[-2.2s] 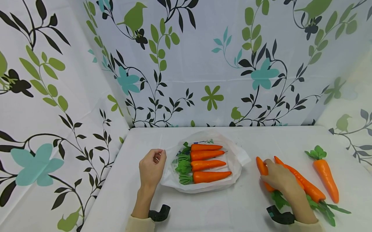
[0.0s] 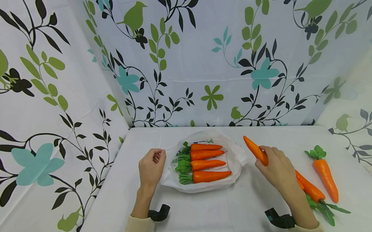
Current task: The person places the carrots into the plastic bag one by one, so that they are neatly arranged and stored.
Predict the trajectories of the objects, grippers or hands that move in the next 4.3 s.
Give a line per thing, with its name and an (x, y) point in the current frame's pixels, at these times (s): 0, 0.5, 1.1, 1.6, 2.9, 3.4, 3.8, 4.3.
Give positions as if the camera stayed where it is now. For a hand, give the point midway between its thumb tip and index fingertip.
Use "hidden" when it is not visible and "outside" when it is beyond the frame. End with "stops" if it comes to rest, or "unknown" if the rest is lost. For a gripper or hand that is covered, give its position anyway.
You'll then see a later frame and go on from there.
orange toy carrot with green leaves: (259, 153) (254, 150) (243, 151) (230, 150) (205, 155) (197, 157) (194, 158) (199, 153)
right hand: (256, 154) (252, 152) (242, 153) (231, 152) (203, 156) (197, 157) (194, 157) (198, 153)

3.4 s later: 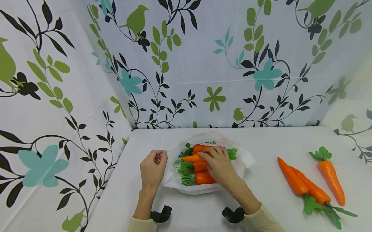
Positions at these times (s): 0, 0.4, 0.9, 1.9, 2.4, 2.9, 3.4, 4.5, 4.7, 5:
orange toy carrot with green leaves: (199, 158) (196, 159) (201, 155) (208, 149) stops
right hand: (199, 158) (197, 158) (201, 154) (209, 148) (209, 149) (209, 150) (209, 149) (220, 141) (224, 140) (230, 138)

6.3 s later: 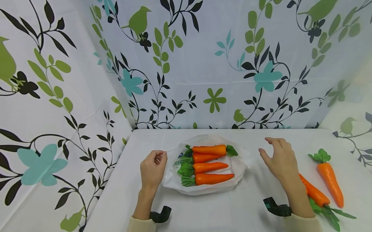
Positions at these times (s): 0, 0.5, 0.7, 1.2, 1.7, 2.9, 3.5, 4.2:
plump orange toy carrot with green leaves: (291, 179) (291, 179) (291, 179) (291, 179) (291, 179) (286, 178) (276, 173) (277, 172)
right hand: (260, 145) (268, 147) (271, 149) (275, 154) (277, 160) (277, 167) (267, 163) (271, 167)

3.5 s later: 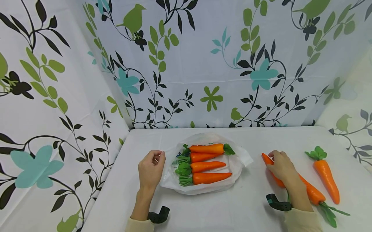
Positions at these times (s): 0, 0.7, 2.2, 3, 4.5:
plump orange toy carrot with green leaves: (274, 171) (274, 170) (267, 152) (254, 148) (222, 152)
right hand: (265, 161) (268, 165) (260, 151) (248, 147) (215, 153)

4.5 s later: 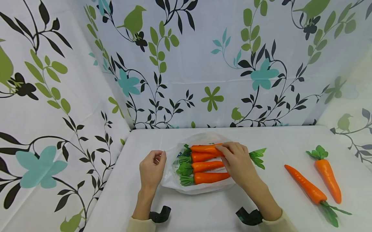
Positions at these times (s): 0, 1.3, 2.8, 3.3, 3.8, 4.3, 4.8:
plump orange toy carrot with green leaves: (223, 151) (198, 163) (207, 157) (207, 157) (208, 157) (211, 158) (211, 158)
right hand: (215, 153) (191, 162) (205, 158) (206, 157) (207, 156) (211, 153) (219, 148)

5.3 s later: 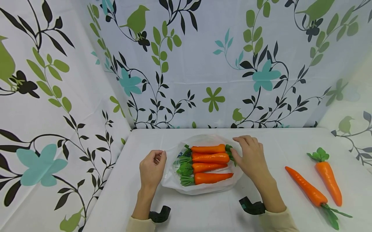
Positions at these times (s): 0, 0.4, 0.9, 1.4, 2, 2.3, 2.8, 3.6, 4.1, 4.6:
long orange toy carrot with green stalks: (306, 186) (306, 186) (306, 186) (306, 186) (306, 186) (306, 186) (306, 186) (306, 186) (290, 170) (286, 168)
right hand: (230, 145) (237, 143) (245, 145) (255, 147) (268, 149) (272, 151) (277, 155) (284, 164) (285, 168) (281, 166)

